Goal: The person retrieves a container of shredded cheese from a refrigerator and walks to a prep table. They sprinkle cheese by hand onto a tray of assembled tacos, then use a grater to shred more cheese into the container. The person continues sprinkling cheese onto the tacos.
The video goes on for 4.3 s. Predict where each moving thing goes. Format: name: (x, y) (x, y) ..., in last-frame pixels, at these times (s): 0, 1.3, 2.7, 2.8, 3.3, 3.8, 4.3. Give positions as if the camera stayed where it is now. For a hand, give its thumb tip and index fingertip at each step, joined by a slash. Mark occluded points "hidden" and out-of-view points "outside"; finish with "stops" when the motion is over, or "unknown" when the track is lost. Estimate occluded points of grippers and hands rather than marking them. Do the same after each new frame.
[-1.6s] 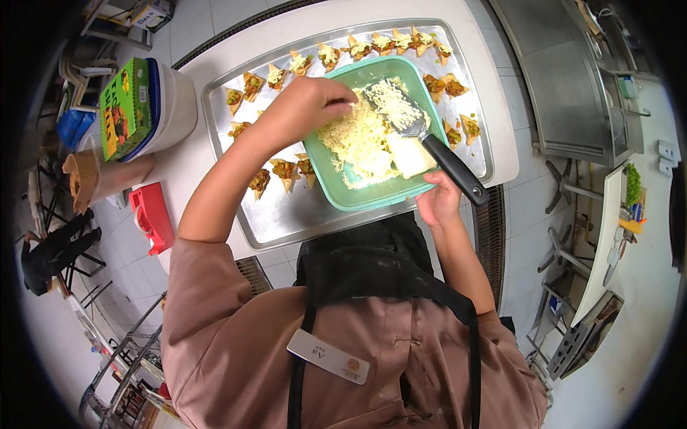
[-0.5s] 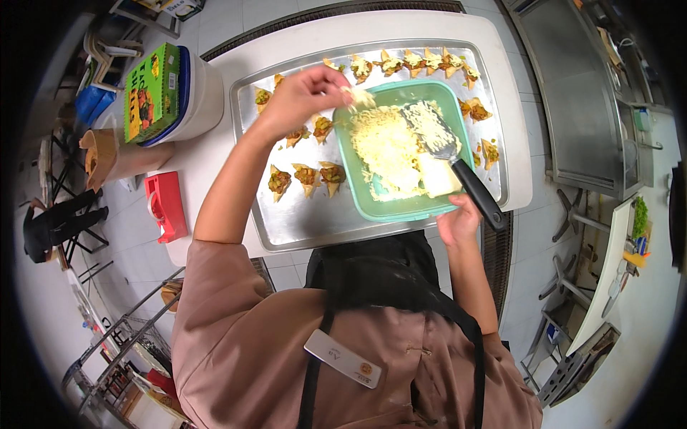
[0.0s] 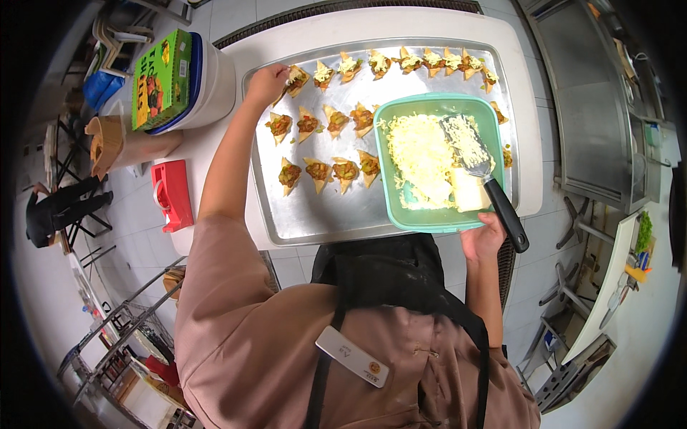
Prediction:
green plastic container of shredded cheese with grater: (440, 163) (424, 145) (443, 173) (444, 172) (446, 171) (476, 184) (502, 210)
left hand: (286, 74)/(285, 71) (397, 144)/(404, 129) (266, 85)/(267, 82) (268, 85)/(268, 82) (265, 79)/(266, 73) (468, 201)/(479, 188) (486, 229)/(498, 224)
right hand: (484, 215)/(477, 184) (470, 195)/(463, 166) (485, 230)/(480, 196) (486, 231)/(480, 196) (486, 224)/(478, 195) (507, 232)/(501, 208) (524, 252)/(519, 235)

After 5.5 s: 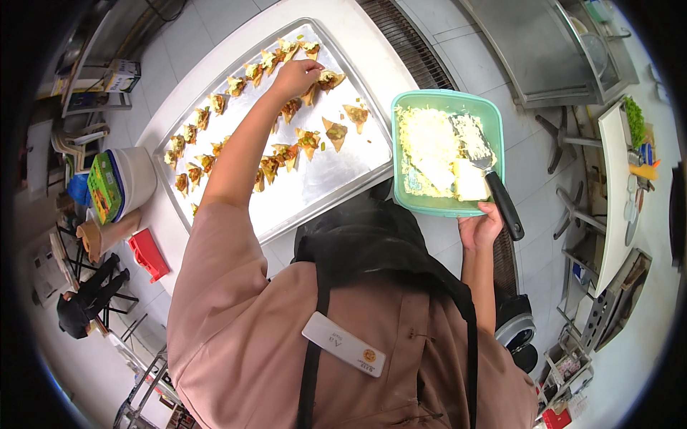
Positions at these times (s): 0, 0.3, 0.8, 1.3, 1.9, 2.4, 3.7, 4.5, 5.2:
green plastic container of shredded cheese with grater: (448, 153) (437, 148) (429, 146) (407, 137) (401, 139) (393, 139) (400, 137) (410, 144) (408, 146)
left hand: (319, 73)/(319, 69) (320, 74)/(321, 69) (337, 73)/(336, 65) (409, 138)/(412, 125) (385, 128)/(383, 117) (378, 149)/(378, 137) (362, 124)/(368, 115) (292, 84)/(291, 80) (299, 88)/(299, 83)
right hand: (483, 203)/(475, 177) (474, 197)/(468, 170) (471, 192)/(462, 167) (451, 182)/(444, 159) (444, 182)/(436, 161) (442, 182)/(430, 158) (444, 182)/(434, 158) (457, 190)/(446, 163) (456, 192)/(443, 165)

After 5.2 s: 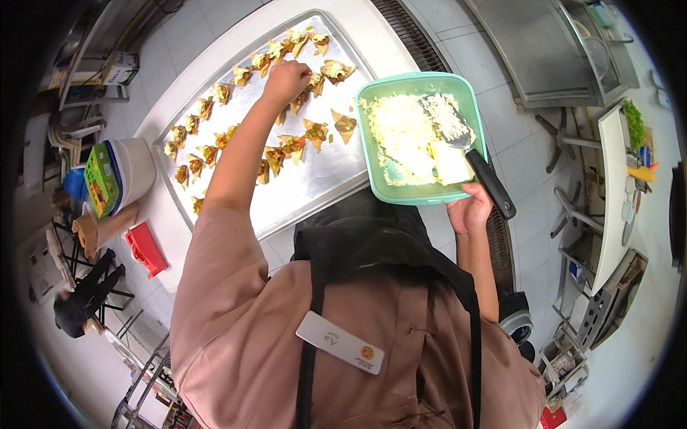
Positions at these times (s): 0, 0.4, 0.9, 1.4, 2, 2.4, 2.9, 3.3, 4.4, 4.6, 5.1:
green plastic container of shredded cheese with grater: (421, 138) (418, 135) (416, 137) (414, 142) (416, 144) (415, 141) (412, 140) (414, 140) (402, 143) (396, 139) (390, 140)
left hand: (309, 78)/(309, 73) (329, 72)/(331, 66) (383, 131)/(395, 121) (304, 87)/(302, 76) (291, 93)/(290, 89) (288, 94)/(288, 91) (287, 93)/(287, 92) (288, 91)/(288, 89) (374, 133)/(376, 124) (365, 133)/(366, 120) (334, 118)/(332, 110)
right hand: (467, 184)/(454, 159) (465, 178)/(454, 154) (461, 181)/(451, 156) (462, 188)/(451, 161) (464, 189)/(452, 162) (463, 187)/(451, 160) (462, 185)/(449, 159) (462, 185)/(449, 160) (447, 184)/(438, 161) (445, 183)/(435, 158) (444, 180)/(430, 154)

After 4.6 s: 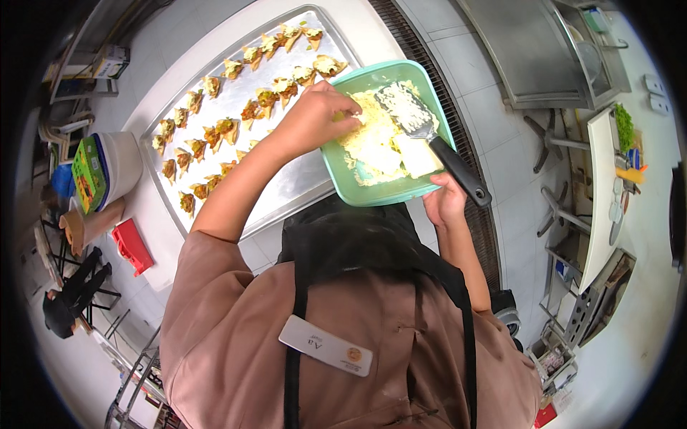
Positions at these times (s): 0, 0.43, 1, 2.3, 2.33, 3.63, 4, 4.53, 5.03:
green plastic container of shredded cheese with grater: (388, 133) (381, 134) (384, 134) (392, 139) (392, 139) (387, 152) (384, 155) (332, 164) (313, 185)
left hand: (357, 124)/(358, 112) (326, 108)/(324, 101) (345, 110)/(342, 103) (257, 96)/(258, 94) (258, 98)/(258, 95) (336, 150)/(338, 134) (339, 161)/(343, 145) (272, 153)/(271, 145) (234, 115)/(237, 110)
right hand: (435, 177)/(425, 153) (434, 175)/(420, 149) (437, 176)/(423, 150) (445, 183)/(431, 156) (444, 183)/(431, 156) (440, 188)/(430, 169) (441, 189)/(431, 168) (386, 201)/(376, 174) (355, 232)/(351, 203)

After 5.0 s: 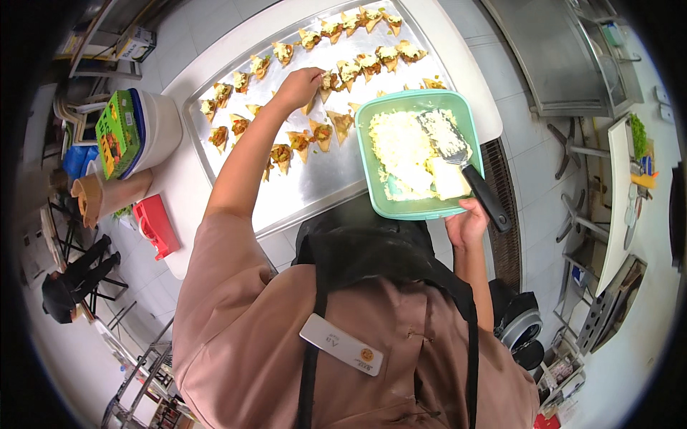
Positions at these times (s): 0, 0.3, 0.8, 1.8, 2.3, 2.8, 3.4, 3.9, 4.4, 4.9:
left hand: (322, 78)/(322, 76) (322, 81)/(321, 76) (323, 80)/(321, 75) (376, 141)/(380, 129) (383, 130)/(382, 120) (388, 140)/(388, 129) (337, 89)/(335, 84) (303, 91)/(301, 86) (304, 96)/(302, 91) (309, 89)/(307, 88)

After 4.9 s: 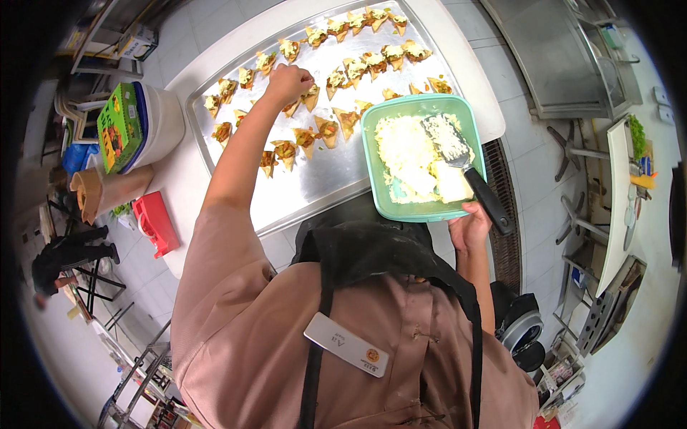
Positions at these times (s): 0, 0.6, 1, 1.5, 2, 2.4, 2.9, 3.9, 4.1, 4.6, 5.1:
green plastic container of shredded cheese with grater: (423, 158) (423, 151) (420, 139) (418, 138) (417, 137) (426, 147) (423, 150) (411, 142) (403, 141) (405, 143) (408, 145)
left hand: (310, 84)/(308, 83) (327, 76)/(325, 73) (383, 142)/(389, 129) (384, 145)/(383, 141) (379, 132)/(379, 123) (288, 89)/(287, 86) (285, 97)/(281, 95) (369, 132)/(375, 120) (387, 150)/(404, 135) (382, 142)/(388, 134) (326, 103)/(325, 95)
right hand: (465, 205)/(457, 181) (466, 199)/(457, 176) (461, 187)/(452, 163) (463, 186)/(453, 162) (461, 184)/(450, 161) (470, 196)/(461, 170) (466, 198)/(458, 175) (456, 187)/(443, 163) (452, 188)/(441, 162) (451, 187)/(441, 163) (458, 192)/(449, 166)

